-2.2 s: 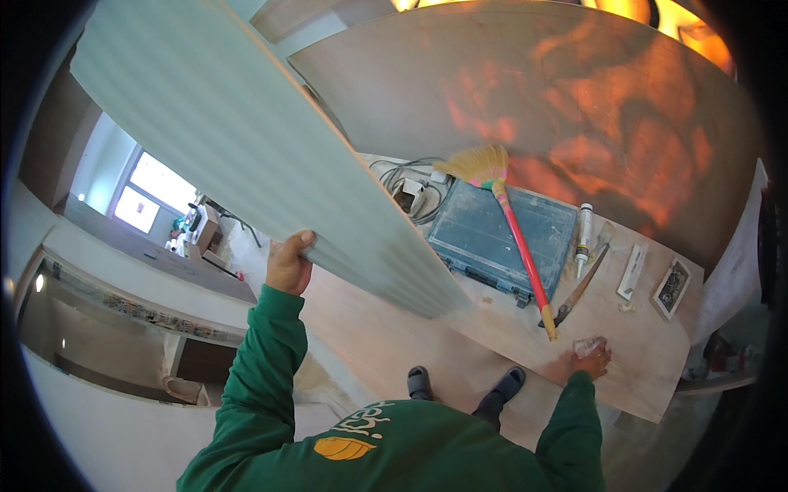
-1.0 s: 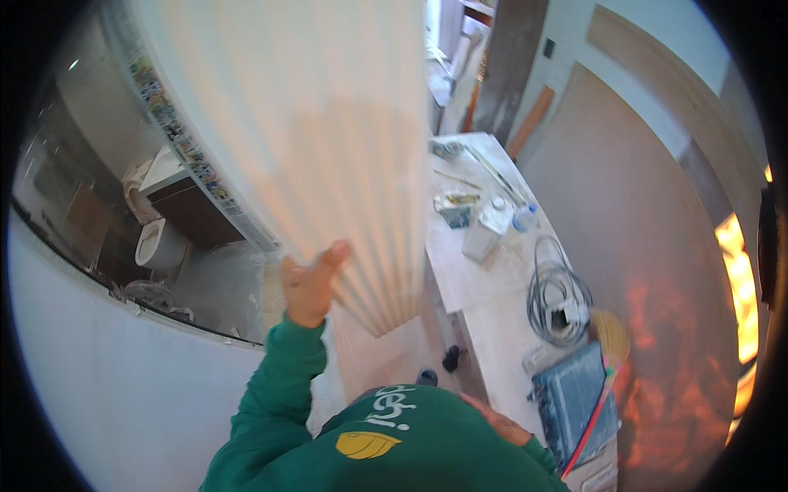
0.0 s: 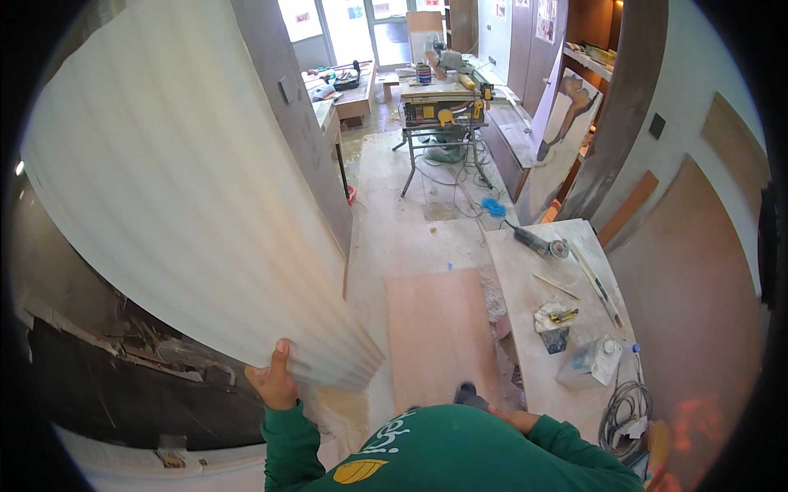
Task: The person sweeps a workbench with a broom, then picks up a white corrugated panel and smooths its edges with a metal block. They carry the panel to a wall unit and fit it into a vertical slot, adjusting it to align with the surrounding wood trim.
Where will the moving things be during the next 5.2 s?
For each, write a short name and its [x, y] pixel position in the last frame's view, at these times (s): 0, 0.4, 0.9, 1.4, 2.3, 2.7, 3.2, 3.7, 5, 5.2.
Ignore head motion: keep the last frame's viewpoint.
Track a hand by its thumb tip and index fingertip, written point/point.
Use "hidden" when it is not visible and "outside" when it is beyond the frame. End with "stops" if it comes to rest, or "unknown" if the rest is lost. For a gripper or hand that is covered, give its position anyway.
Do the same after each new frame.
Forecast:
white corrugated panel: [197, 221] [226, 145] [267, 96] [308, 70] [291, 56] [308, 48] [314, 59] [301, 64] [291, 50] [290, 50]
left hand: [282, 344]/[269, 329] [286, 244]/[276, 238] [319, 157]/[311, 157] [329, 117]/[326, 120] [335, 92]/[326, 95] [341, 76]/[328, 77] [335, 77]/[326, 77] [322, 75]/[311, 75] [315, 51]/[305, 53] [311, 48]/[301, 51]
right hand: [487, 405]/[478, 418] [480, 312]/[482, 328] [467, 249]/[468, 257] [476, 238]/[481, 241] [471, 203]/[476, 204] [477, 199]/[484, 202] [435, 179]/[436, 184] [385, 141]/[388, 146] [337, 73]/[335, 76] [337, 72]/[337, 76]

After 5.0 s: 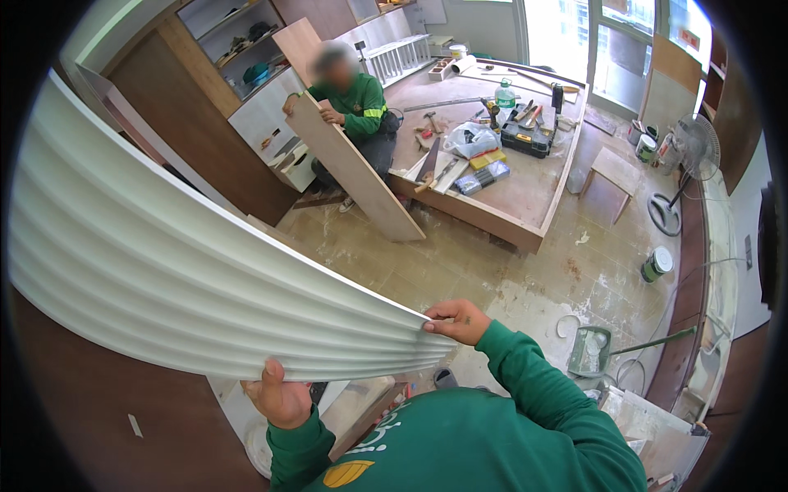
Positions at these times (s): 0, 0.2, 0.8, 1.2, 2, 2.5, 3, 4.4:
white corrugated panel: [197, 283] [215, 244] [323, 229] [279, 179] [217, 148] [221, 139] [211, 122] [210, 75]
left hand: [271, 363]/[244, 326] [267, 310]/[247, 277] [150, 207]/[170, 176] [193, 156]/[183, 167] [244, 158]/[236, 166] [232, 142]/[221, 150] [221, 130]/[213, 135] [194, 67]/[188, 70]
right hand: [428, 328]/[424, 323] [444, 297]/[442, 297] [498, 250]/[505, 259] [544, 288]/[543, 289] [467, 217]/[471, 220] [357, 175]/[366, 175] [279, 148]/[279, 141] [244, 105]/[248, 109]

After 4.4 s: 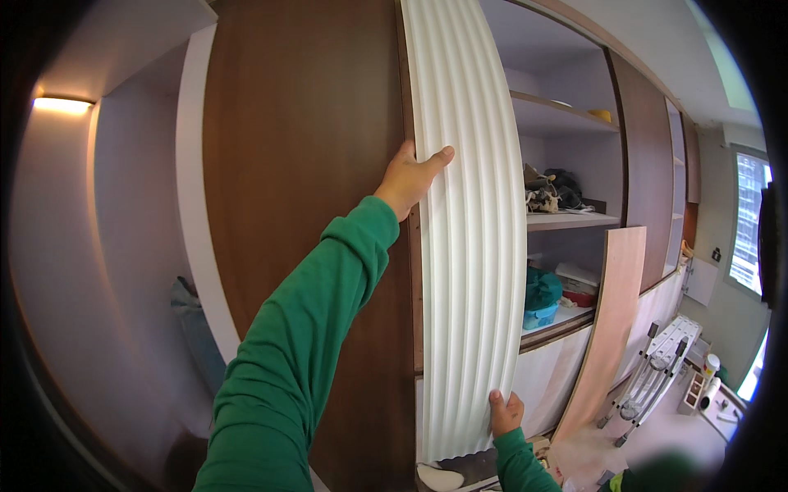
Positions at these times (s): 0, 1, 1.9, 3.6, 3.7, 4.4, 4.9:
white corrugated panel: [470, 228] [449, 218] [448, 267] [442, 258] [440, 256] [438, 246] [444, 262]
left hand: [447, 153]/[415, 146] [407, 186]/[404, 150] [411, 186]/[407, 149] [410, 183]/[408, 152] [410, 184]/[408, 152] [398, 174]/[404, 149] [395, 172]/[402, 148]
right hand: [493, 392]/[489, 395] [476, 312]/[474, 314] [473, 298]/[469, 303] [470, 294]/[477, 294] [473, 296]/[479, 296] [469, 347]/[470, 345] [468, 352]/[470, 353]

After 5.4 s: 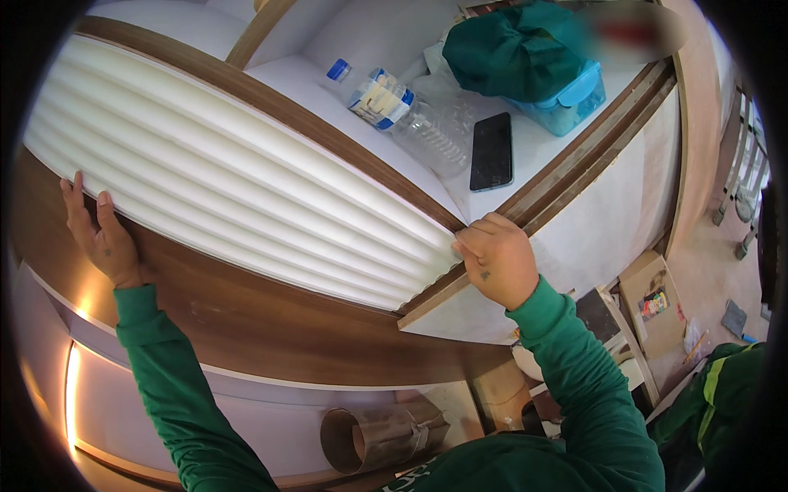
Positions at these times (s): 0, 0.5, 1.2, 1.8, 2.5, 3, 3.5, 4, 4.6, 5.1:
white corrugated panel: [222, 178] [239, 186] [250, 193] [178, 136] [133, 116] [129, 112] [147, 117] [154, 124] [171, 128] [176, 137]
left hand: [100, 190]/[80, 171] [98, 189]/[79, 169] [100, 182]/[80, 164] [120, 186]/[93, 165] [121, 179]/[96, 160] [120, 177]/[95, 160] [120, 175]/[96, 158] [118, 176]/[92, 161] [118, 172]/[94, 156] [114, 183]/[89, 166]
right hand: [465, 248]/[468, 247] [463, 244]/[465, 241] [470, 242]/[472, 238] [470, 245]/[475, 235] [160, 22]/[169, 20] [155, 27]/[164, 20] [157, 27]/[164, 13] [151, 28]/[162, 13] stops

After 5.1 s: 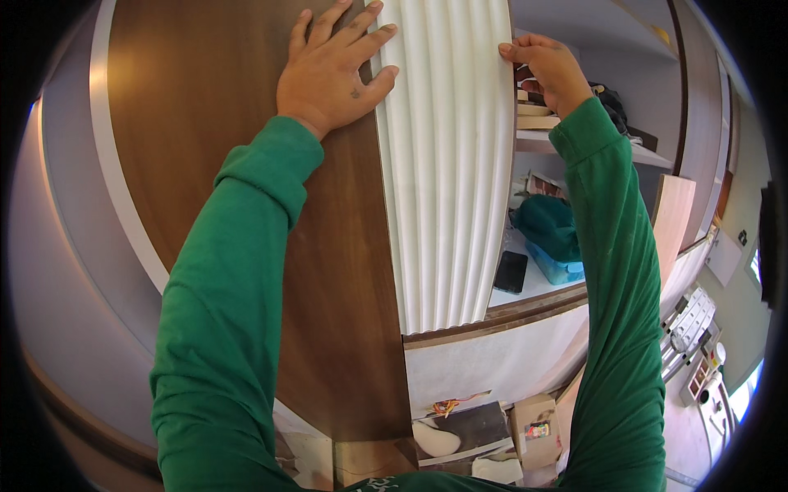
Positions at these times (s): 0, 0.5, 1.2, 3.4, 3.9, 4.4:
white corrugated panel: [446, 117] [448, 115] [446, 192] [475, 196] [413, 216] [423, 179]
right hand: [501, 48]/[508, 52] [499, 46]/[504, 49] [452, 179]/[460, 166] [516, 95]/[514, 91] [413, 294]/[416, 275] [442, 241]/[443, 228]

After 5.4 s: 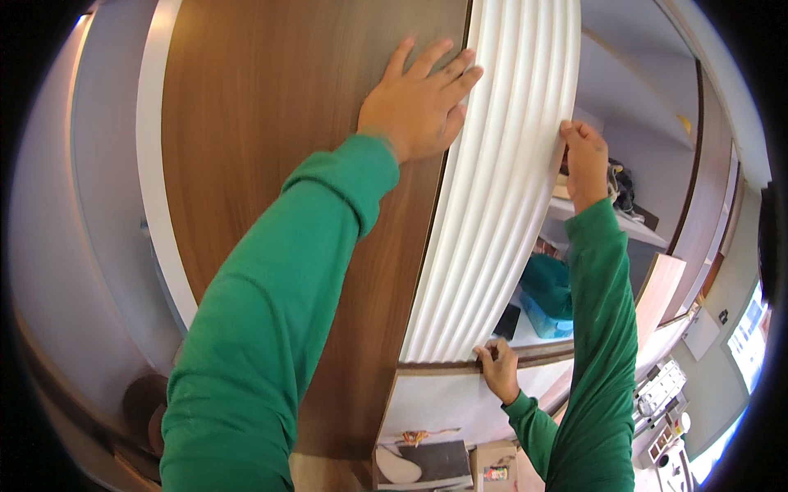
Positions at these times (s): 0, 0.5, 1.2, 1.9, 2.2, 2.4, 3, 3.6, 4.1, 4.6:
white corrugated panel: [505, 160] [511, 125] [510, 124] [510, 146] [495, 186] [492, 192] [479, 213] [472, 229] [485, 228] [483, 219]
left hand: [461, 104]/[477, 70] [471, 117]/[478, 77] [471, 118]/[478, 80] [468, 118]/[475, 76] [463, 116]/[474, 73] [459, 110]/[463, 67] [453, 119]/[459, 75] unknown
right hand: [564, 122]/[556, 129] [554, 122]/[550, 133] [554, 123]/[561, 131] [538, 188]/[557, 171] [449, 403]/[451, 381] [451, 411]/[449, 390] [550, 221]/[550, 204] [523, 244]/[523, 247] stops

